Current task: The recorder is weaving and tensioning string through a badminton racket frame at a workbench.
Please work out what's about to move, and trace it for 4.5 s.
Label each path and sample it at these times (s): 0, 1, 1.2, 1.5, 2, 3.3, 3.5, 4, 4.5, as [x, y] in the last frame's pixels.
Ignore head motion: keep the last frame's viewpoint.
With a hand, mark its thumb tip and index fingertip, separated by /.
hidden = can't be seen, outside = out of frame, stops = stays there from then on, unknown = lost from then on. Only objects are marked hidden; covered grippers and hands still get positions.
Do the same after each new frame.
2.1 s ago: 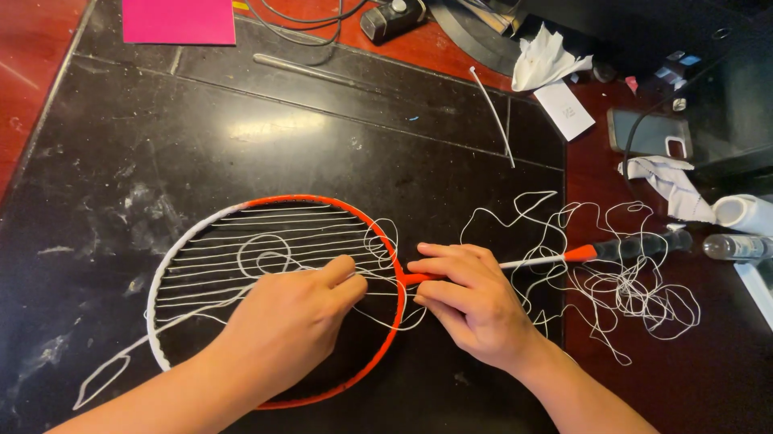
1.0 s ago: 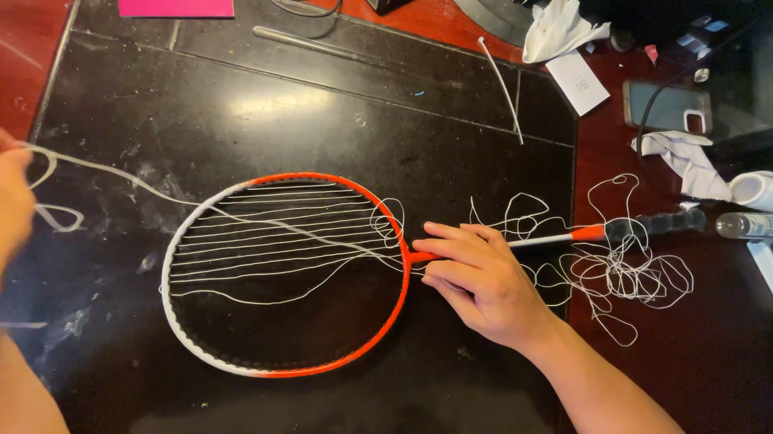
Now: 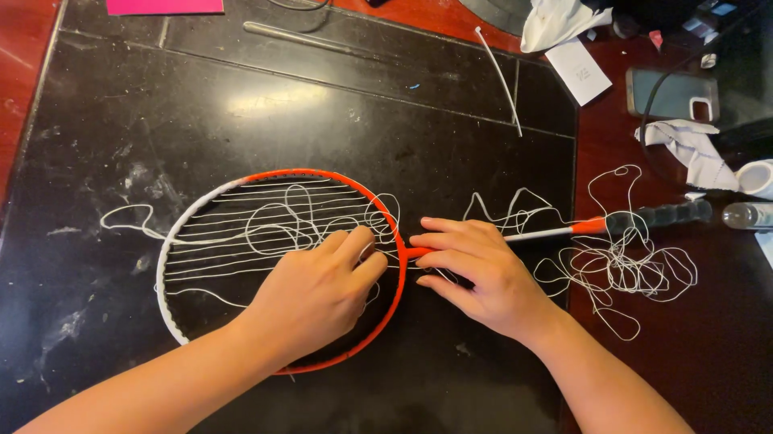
long white racket string: [314, 235] [329, 237] [332, 237] [377, 268] [379, 264] [370, 270] [366, 270] [368, 272] [415, 263]
right hand: [423, 286]/[424, 266] [425, 277]/[427, 264] [424, 275]/[425, 262] [426, 274]/[428, 260] [443, 280]/[458, 256] [429, 273]/[435, 255] [428, 269]/[429, 254] [421, 269]/[426, 245] [480, 250]/[486, 253]

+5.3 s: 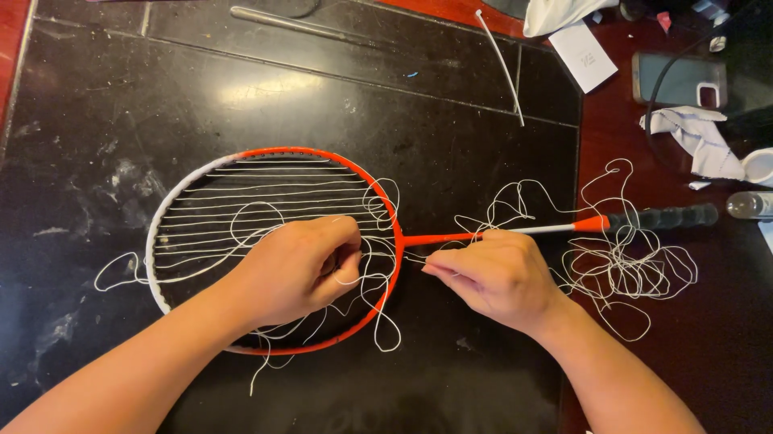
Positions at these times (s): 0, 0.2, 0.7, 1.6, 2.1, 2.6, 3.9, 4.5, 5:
long white racket string: [417, 260] [417, 257] [346, 265] hidden hidden [253, 257] [341, 244] [277, 275] [262, 271]
left hand: [354, 268]/[345, 256] [356, 270]/[342, 254] [312, 312]/[311, 296] unknown
right hand: [431, 272]/[439, 261] [437, 269]/[448, 261] [423, 280]/[433, 263] [430, 271]/[435, 262] [447, 267]/[435, 246] [449, 275]/[457, 269] [422, 271]/[424, 259] [424, 265]/[425, 256] [423, 265]/[425, 256]

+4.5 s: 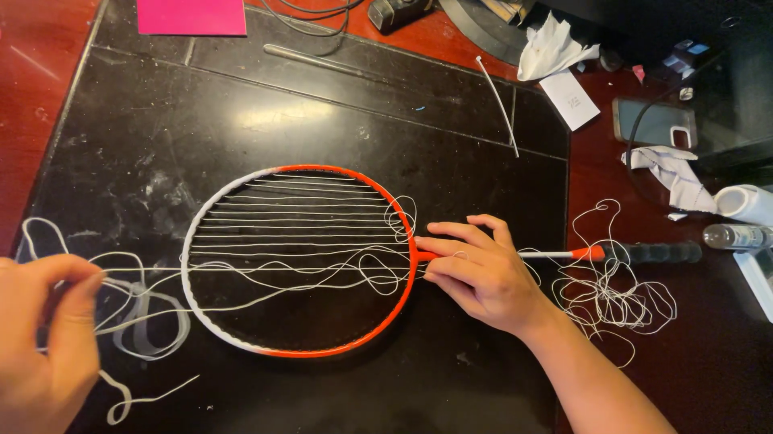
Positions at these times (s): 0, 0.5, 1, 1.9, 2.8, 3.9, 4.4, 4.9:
long white racket string: [290, 287] [279, 279] [264, 270] [361, 251] [287, 279] [286, 270] [282, 257] [279, 244]

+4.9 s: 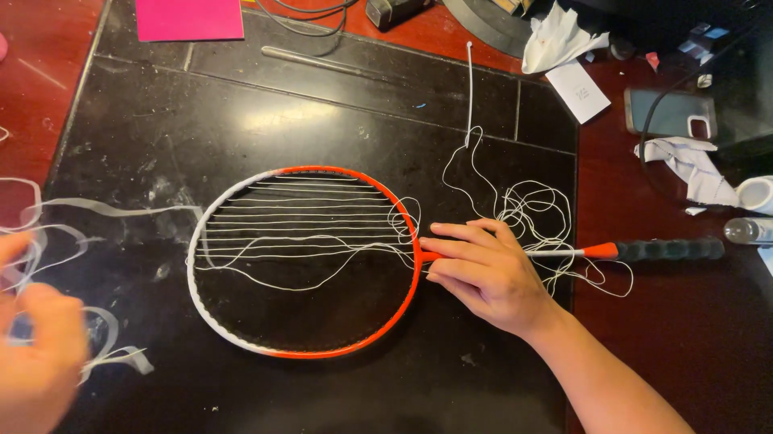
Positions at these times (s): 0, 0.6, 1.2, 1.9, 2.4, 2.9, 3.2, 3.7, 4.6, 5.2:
red and white badminton racket: [419, 257] [433, 264] [440, 263] [439, 258] [443, 259] [442, 259] [440, 262] stops
long white racket string: [278, 244] [326, 243] [345, 287] [306, 300] [349, 247] [412, 261] [341, 286] [308, 301] [308, 290] [310, 290]
left hand: [115, 316]/[109, 284] [409, 287]/[412, 271] [325, 325]/[315, 297] [78, 312]/[57, 288] [403, 297]/[407, 286] [398, 291]/[402, 281] [314, 299]/[309, 287] [230, 336]/[215, 326] [91, 319]/[86, 328] [101, 325]/[95, 322]
right hand: [432, 281]/[435, 270] [450, 286]/[451, 273] [463, 287]/[463, 280] [458, 279]/[458, 272] [455, 279]/[455, 268] [452, 280]/[457, 270] [453, 285]/[458, 274] [455, 283]/[461, 274] [462, 282]/[466, 276] [460, 288]/[468, 283]

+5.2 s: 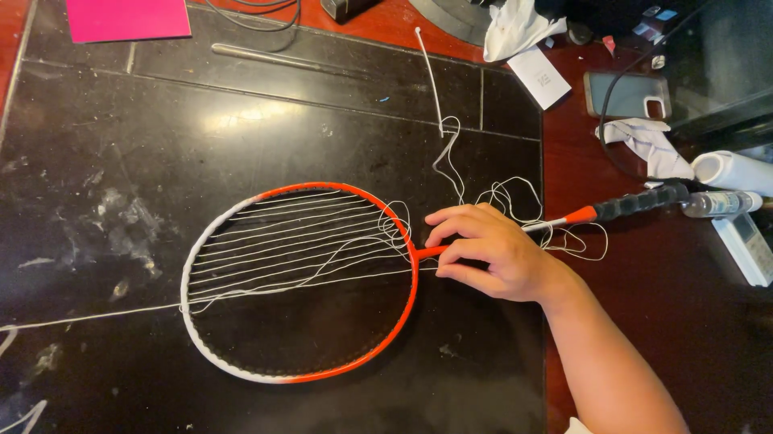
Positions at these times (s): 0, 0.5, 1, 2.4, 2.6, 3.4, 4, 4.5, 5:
long white racket string: [290, 288] [353, 344] [390, 256] hidden [272, 295] [374, 262] [317, 289] [290, 284] [275, 271]
left hand: [63, 348]/[56, 345] [300, 316]/[291, 277] [386, 286]/[385, 278] unknown

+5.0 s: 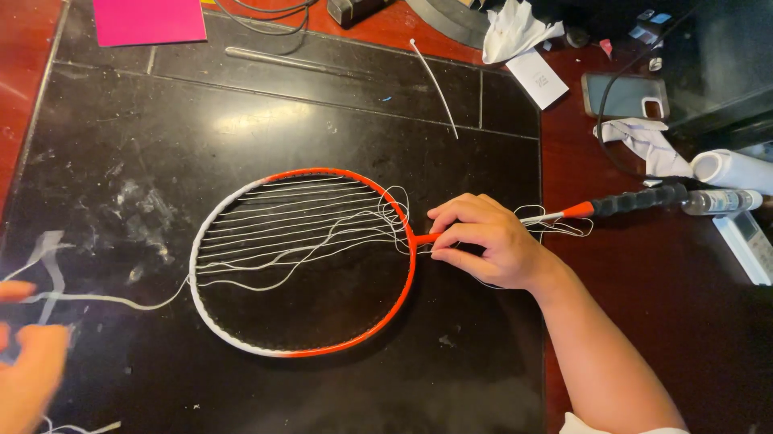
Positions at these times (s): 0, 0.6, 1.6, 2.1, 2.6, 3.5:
long white racket string: [278, 263] [250, 261] [286, 280] [286, 268] [286, 259] [301, 239]
left hand: [76, 318]/[62, 295] [377, 274]/[380, 269] [273, 299]/[252, 297] unknown

